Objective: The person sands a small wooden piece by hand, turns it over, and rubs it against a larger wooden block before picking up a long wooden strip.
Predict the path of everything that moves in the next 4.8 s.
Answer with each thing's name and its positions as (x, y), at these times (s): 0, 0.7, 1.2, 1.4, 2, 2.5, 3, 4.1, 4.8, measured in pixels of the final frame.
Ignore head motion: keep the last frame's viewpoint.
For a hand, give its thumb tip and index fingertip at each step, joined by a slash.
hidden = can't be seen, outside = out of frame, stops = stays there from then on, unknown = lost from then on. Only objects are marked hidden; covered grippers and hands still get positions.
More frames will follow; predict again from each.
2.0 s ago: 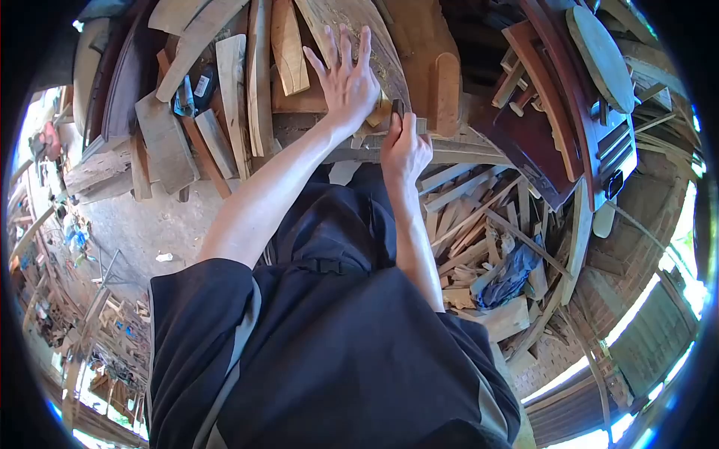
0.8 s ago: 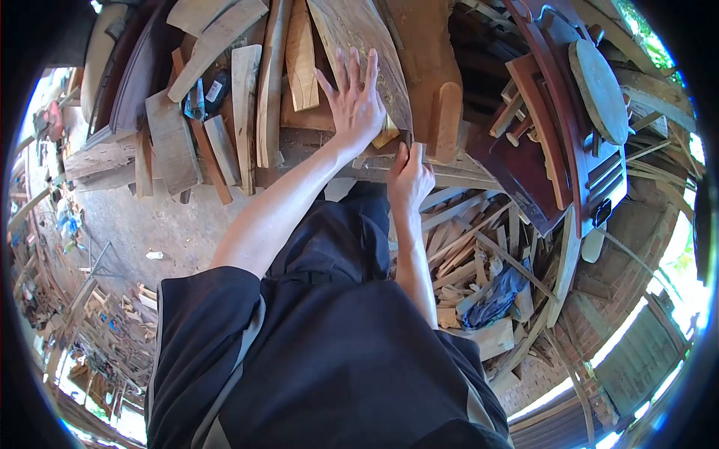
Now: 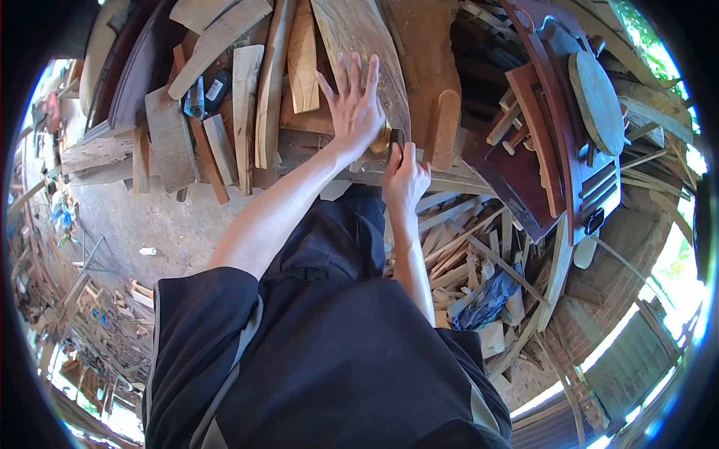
small dark sanding block: (397, 139) (406, 128) (397, 146) (402, 119) (392, 145) (391, 140) (395, 131) (396, 142) (391, 140)
right hand: (396, 141)/(400, 151) (403, 133)/(403, 145) (396, 144)/(399, 155) (400, 124)/(403, 134) (392, 148)/(395, 157) (389, 146)/(391, 157) (393, 135)/(398, 145) (398, 144)/(399, 153) (390, 144)/(392, 153)

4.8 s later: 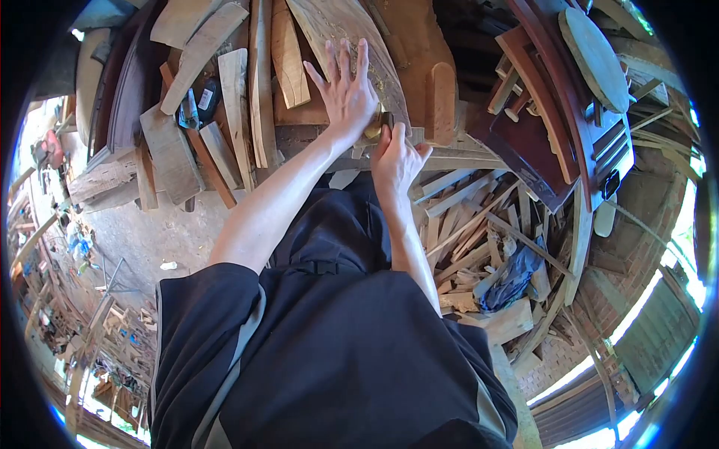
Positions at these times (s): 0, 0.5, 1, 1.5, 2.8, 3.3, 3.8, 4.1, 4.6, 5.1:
small dark sanding block: (386, 121) (394, 148) (395, 114) (382, 116) (384, 125) (388, 104) (380, 94) (392, 90) (395, 113) (409, 101)
right hand: (386, 125)/(390, 134) (389, 150)/(394, 161) (394, 119)/(396, 131) (383, 124)/(384, 129) (384, 133)/(386, 137) (391, 111)/(394, 116) (386, 109)/(390, 113) (392, 98)/(396, 103) (394, 116)/(398, 124) (401, 105)/(404, 115)

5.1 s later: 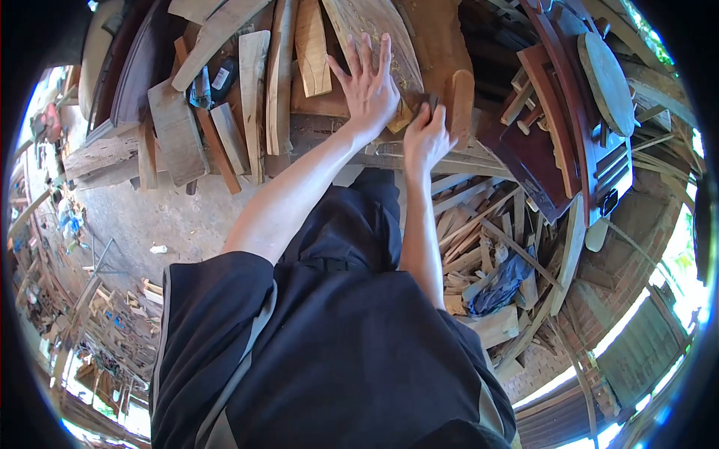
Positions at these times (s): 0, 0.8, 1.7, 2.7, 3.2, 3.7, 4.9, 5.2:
small dark sanding block: (430, 103) (423, 96) (408, 125) (413, 87) (390, 159) (384, 150) (406, 172) (415, 169)
left hand: (385, 74)/(386, 36) (387, 74)/(388, 35) (388, 74)/(392, 35) (389, 74)/(395, 37) (388, 74)/(389, 35) (386, 71)/(388, 35) (382, 129)/(394, 86) (382, 126)/(379, 89)
right hand: (421, 106)/(423, 117) (422, 104)/(422, 114) (404, 130)/(408, 139) (411, 97)/(415, 106) (390, 164)/(400, 164) (381, 160)/(390, 159) (403, 177)/(413, 182) (411, 173)/(421, 178)

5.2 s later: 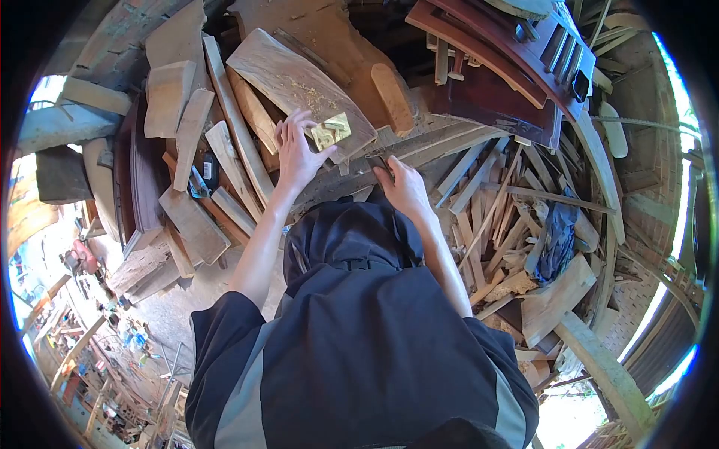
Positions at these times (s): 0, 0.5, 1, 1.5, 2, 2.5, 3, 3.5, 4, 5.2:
small dark sanding block: (379, 165) (381, 162) (349, 102) (349, 110) (347, 116) (343, 103) (347, 114) (344, 100) (347, 107) (353, 129)
left hand: (334, 147)/(312, 120) (348, 148)/(314, 136) (327, 95)/(313, 80) (322, 98)/(309, 75) (322, 100)/(308, 76) unknown
right hand: (376, 170)/(389, 170) (379, 167)/(391, 173) (351, 107)/(360, 112) (349, 113)/(359, 119) (347, 118)/(356, 125) (346, 110)/(355, 116) (345, 118)/(355, 124) (344, 104)/(352, 110) (348, 113)/(356, 119) (354, 131)/(362, 139)

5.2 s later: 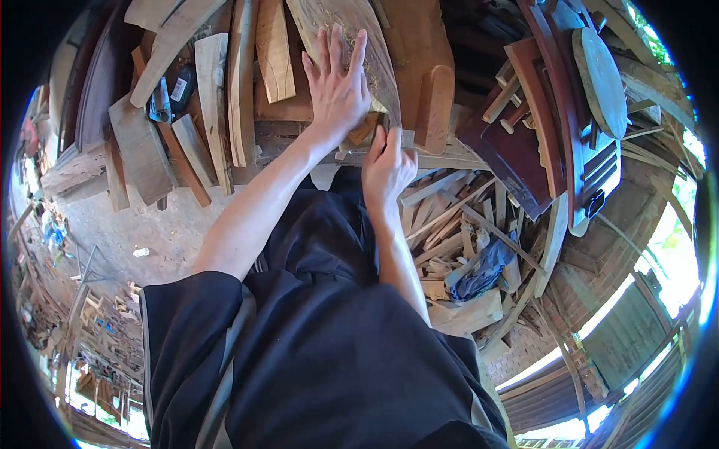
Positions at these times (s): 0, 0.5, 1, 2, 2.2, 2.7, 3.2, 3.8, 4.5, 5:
small dark sanding block: (383, 123) (396, 118) (399, 95) (383, 118) (391, 90) (392, 92) (402, 149) (388, 130) (387, 91) (384, 116)
right hand: (383, 127)/(386, 141) (395, 122)/(398, 136) (398, 103)/(401, 116) (382, 122)/(386, 135) (392, 96)/(394, 109) (393, 96)/(395, 110) (399, 150)/(401, 163) (386, 134)/(393, 145) (386, 94)/(390, 108) (382, 119)/(387, 133)

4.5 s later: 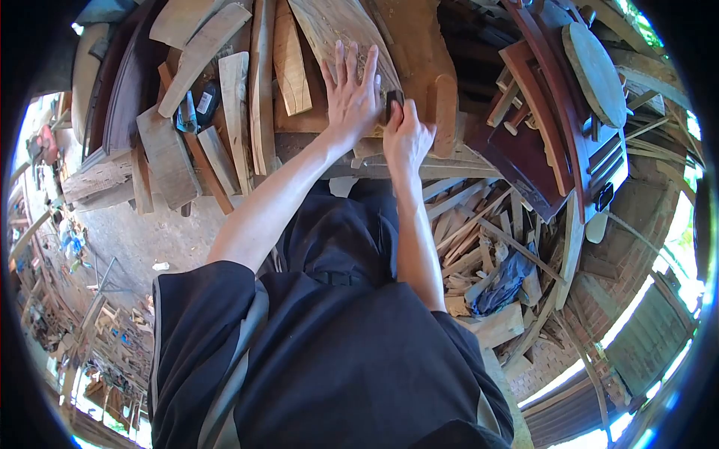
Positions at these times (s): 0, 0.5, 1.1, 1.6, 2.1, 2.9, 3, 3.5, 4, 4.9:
small dark sanding block: (394, 101) (393, 124) (394, 93) (390, 125) (392, 129) (395, 134) (397, 116) (393, 93) (396, 99) (395, 99)
right hand: (394, 104)/(399, 117) (392, 127)/(397, 140) (396, 102)/(400, 115) (391, 130)/(391, 144) (391, 131)/(392, 144) (393, 136)/(395, 149) (394, 119)/(397, 131) (395, 101)/(398, 111) stops

